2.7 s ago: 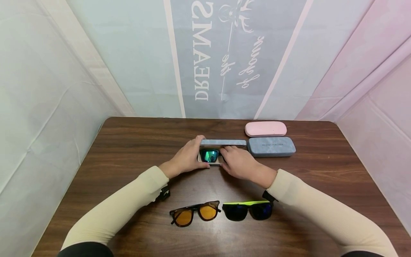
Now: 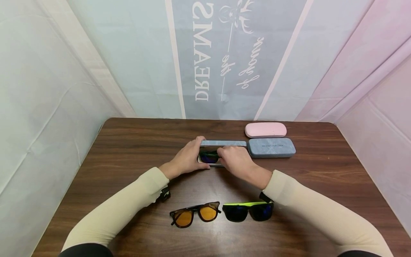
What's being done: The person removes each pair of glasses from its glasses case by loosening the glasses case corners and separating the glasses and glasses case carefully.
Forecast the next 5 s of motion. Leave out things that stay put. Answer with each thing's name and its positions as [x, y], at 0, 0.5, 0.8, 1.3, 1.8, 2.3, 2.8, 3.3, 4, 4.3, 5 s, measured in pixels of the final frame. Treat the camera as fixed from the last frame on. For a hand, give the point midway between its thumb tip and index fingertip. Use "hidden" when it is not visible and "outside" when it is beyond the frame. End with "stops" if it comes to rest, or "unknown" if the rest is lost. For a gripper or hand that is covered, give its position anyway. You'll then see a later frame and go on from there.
sunglasses with green mirrored lenses: [221, 156] [221, 155] [222, 156] [223, 155] [224, 156] [223, 160] [221, 170] [219, 179] [219, 187] stops
right hand: [225, 160] [225, 160] [226, 159] [227, 159] [230, 157] [227, 160] [225, 170] [224, 179] [224, 187] stops

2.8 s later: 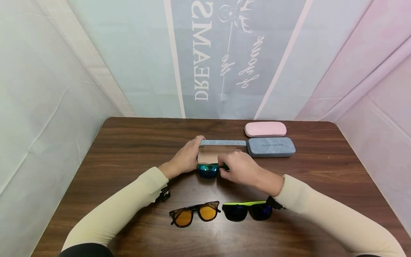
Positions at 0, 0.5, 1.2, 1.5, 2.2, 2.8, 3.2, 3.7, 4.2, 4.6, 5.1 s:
sunglasses with green mirrored lenses: [221, 170] [219, 179] [219, 188] stops
right hand: [225, 170] [224, 180] [224, 187] [223, 190] [222, 189] [221, 189] [220, 189] [218, 188] [216, 185] [216, 178] [215, 175]

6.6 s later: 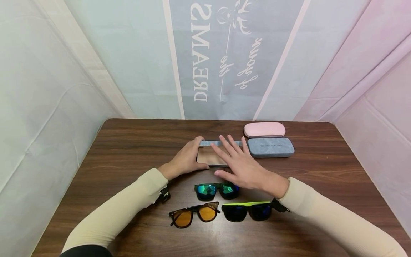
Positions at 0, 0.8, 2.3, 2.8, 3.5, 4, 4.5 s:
right hand: [216, 159] [224, 146] [239, 137] [239, 139] [236, 141] stops

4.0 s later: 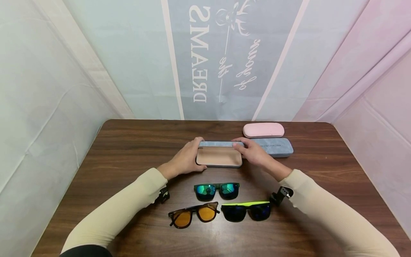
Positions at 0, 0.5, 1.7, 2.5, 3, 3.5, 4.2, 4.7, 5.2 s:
right hand: [236, 144] [236, 145] [236, 148] [236, 153] [236, 160] [235, 158] stops

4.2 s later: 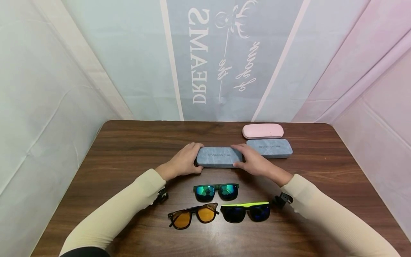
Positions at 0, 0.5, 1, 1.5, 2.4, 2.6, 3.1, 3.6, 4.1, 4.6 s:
blue-gray glasses case: [219, 157] [219, 157] [219, 157] [219, 150] [218, 135] stops
left hand: [206, 158] [205, 158] [206, 158] [205, 151] [206, 134] stops
right hand: [236, 155] [235, 156] [235, 156] [235, 150] [235, 133] stops

